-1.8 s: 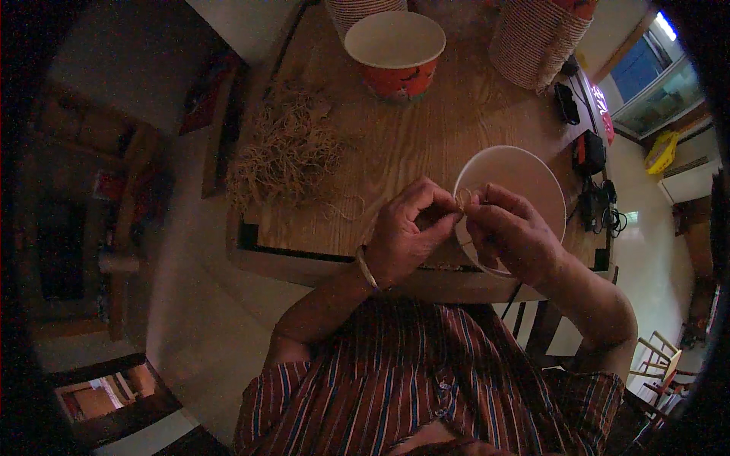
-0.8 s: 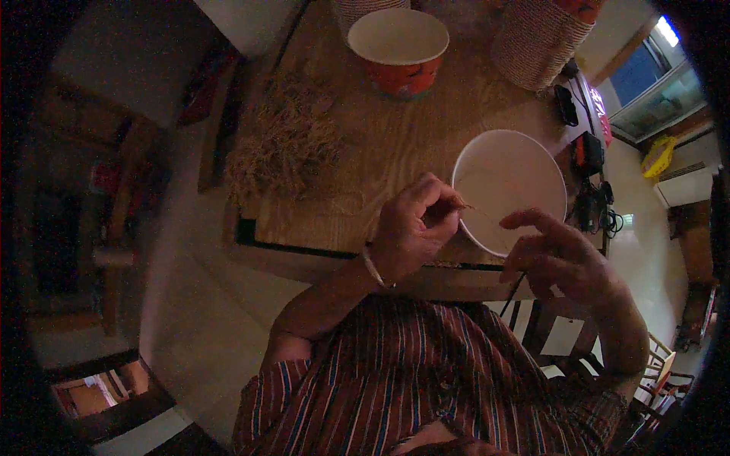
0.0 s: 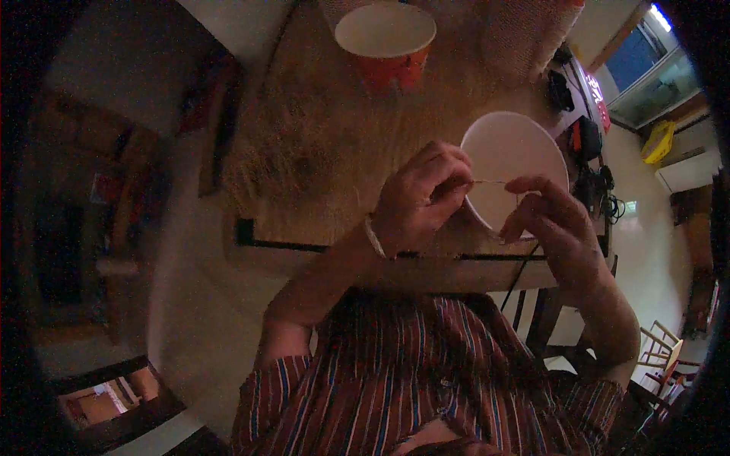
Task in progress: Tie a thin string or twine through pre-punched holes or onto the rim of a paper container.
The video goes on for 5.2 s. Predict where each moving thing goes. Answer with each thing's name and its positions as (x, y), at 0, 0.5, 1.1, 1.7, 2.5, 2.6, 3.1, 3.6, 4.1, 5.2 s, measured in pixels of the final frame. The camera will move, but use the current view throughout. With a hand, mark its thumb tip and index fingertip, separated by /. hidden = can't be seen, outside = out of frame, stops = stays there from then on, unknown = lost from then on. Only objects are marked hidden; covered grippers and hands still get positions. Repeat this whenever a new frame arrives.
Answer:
orange paper bowl with white interior: (513, 176) (503, 162) (496, 169) stops
thin tan piece of twine: (490, 181) (510, 182) (461, 175) (465, 184) (465, 176) (465, 176) (466, 182) (469, 183) (464, 180) (465, 178)
left hand: (462, 181)/(462, 171) (453, 179)/(453, 168) (446, 183)/(446, 173) (451, 184)/(451, 173) (451, 183)/(455, 170) (450, 183)/(453, 171) (448, 184)/(448, 171) (455, 188)/(454, 174) (452, 187)/(453, 172) (451, 182)/(449, 174)
right hand: (525, 216)/(511, 189) (568, 175)/(558, 169) (474, 191)/(468, 168) (482, 182)/(474, 168) (472, 192)/(474, 180) (476, 191)/(475, 183) (479, 183)/(481, 182) (478, 184)/(481, 183) (481, 190)/(473, 182) (476, 186)/(474, 180)

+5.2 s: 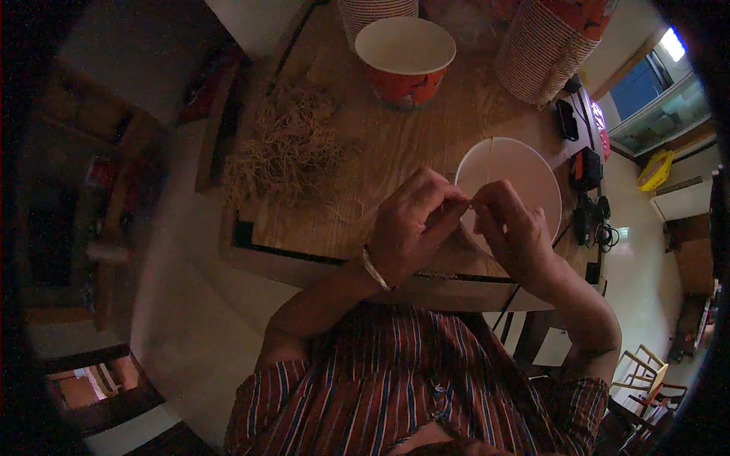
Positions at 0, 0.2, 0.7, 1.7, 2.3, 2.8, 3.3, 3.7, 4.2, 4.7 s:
left hand: (459, 206)/(458, 198) (459, 205)/(458, 197) (455, 205)/(454, 197) (456, 205)/(456, 195) (454, 206)/(452, 197) (454, 207)/(449, 199) (452, 204)/(447, 197) (451, 203)/(448, 198) (452, 200)/(449, 197) (447, 195)/(448, 193)

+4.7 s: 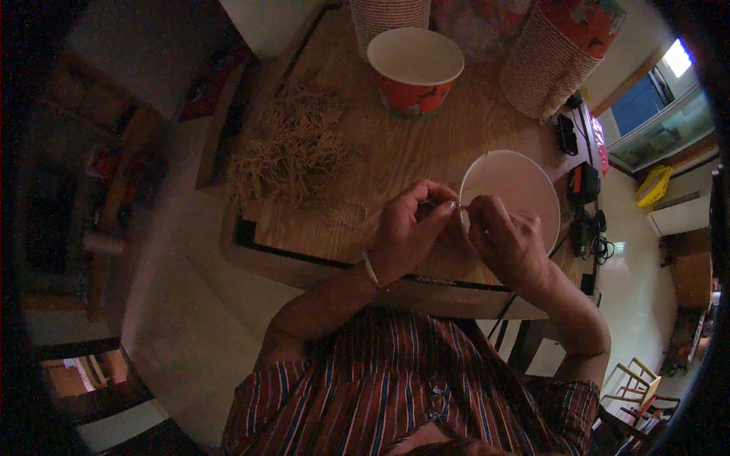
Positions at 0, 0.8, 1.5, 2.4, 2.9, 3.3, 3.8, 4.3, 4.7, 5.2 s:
left hand: (451, 202)/(451, 201) (459, 208)/(456, 203) (451, 201)/(451, 197) (457, 207)/(455, 202) (445, 202)/(445, 194) (454, 214)/(453, 207) (447, 209)/(448, 204) (452, 221)/(455, 210) (450, 217)/(452, 209) (458, 227)/(462, 210)

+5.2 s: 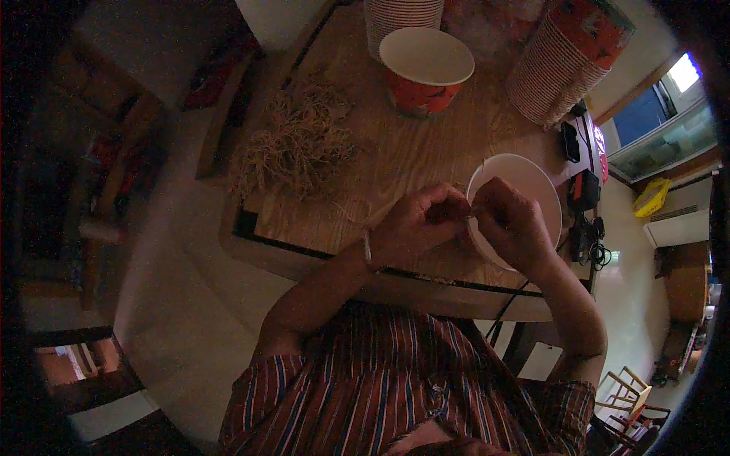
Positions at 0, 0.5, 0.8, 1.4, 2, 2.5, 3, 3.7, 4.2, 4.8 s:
thin tan piece of twine: (471, 214) (473, 215) (474, 211) (472, 210) (471, 213) (477, 210) (473, 211) (474, 215) (478, 217) (511, 213)
right hand: (483, 211)/(483, 206) (488, 219)/(490, 210) (488, 216)/(493, 211) (478, 220)/(480, 208) (483, 216)/(483, 210) (496, 215)/(495, 205) (478, 223)/(478, 210) (480, 222)/(486, 219) (479, 221)/(484, 219) (560, 205)/(559, 191)

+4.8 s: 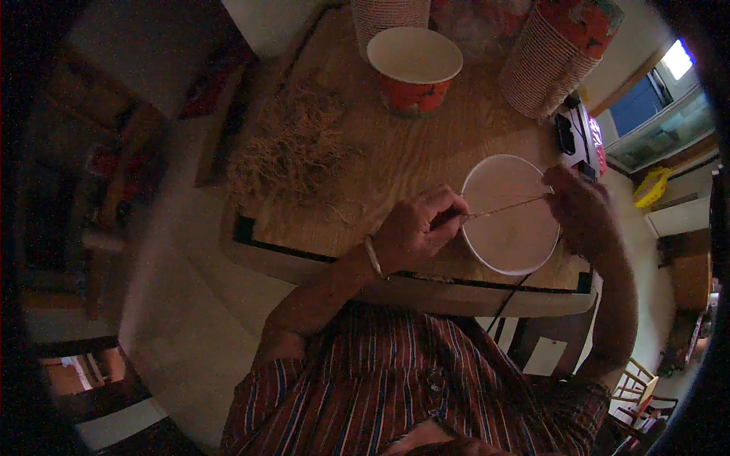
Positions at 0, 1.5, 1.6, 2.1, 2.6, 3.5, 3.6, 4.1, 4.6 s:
thin tan piece of twine: (504, 207) (479, 200) (476, 200) (477, 203) (482, 206) (484, 211) (486, 210) (483, 211) (472, 211)
left hand: (459, 221)/(461, 214) (466, 201)/(467, 192) (468, 199)/(470, 192) (459, 196)/(460, 192) (471, 201)/(472, 197) (476, 216)/(477, 206) (477, 214)/(476, 205) (474, 217)/(474, 206) (468, 215)/(468, 204)
right hand: (554, 197)/(552, 183) (495, 193)/(477, 162) (483, 201)/(468, 162) (478, 211)/(474, 171) (483, 216)/(483, 203) (491, 211)/(490, 212) (493, 208)/(493, 211) (489, 214)/(491, 203) (474, 218)/(476, 216)

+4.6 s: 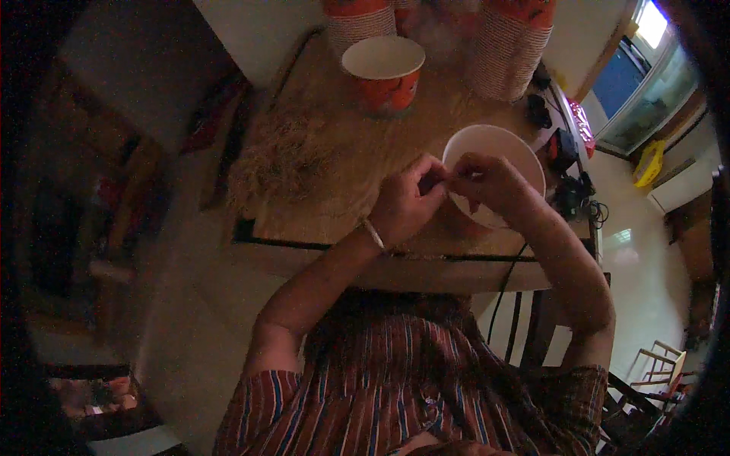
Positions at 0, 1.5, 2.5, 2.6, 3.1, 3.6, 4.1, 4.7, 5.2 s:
right hand: (452, 186)/(455, 186) (464, 185)/(463, 185) (466, 183)/(463, 190) (466, 184)/(464, 190) (471, 184)/(474, 181) (474, 188)/(471, 181) (466, 186)/(467, 180) stops

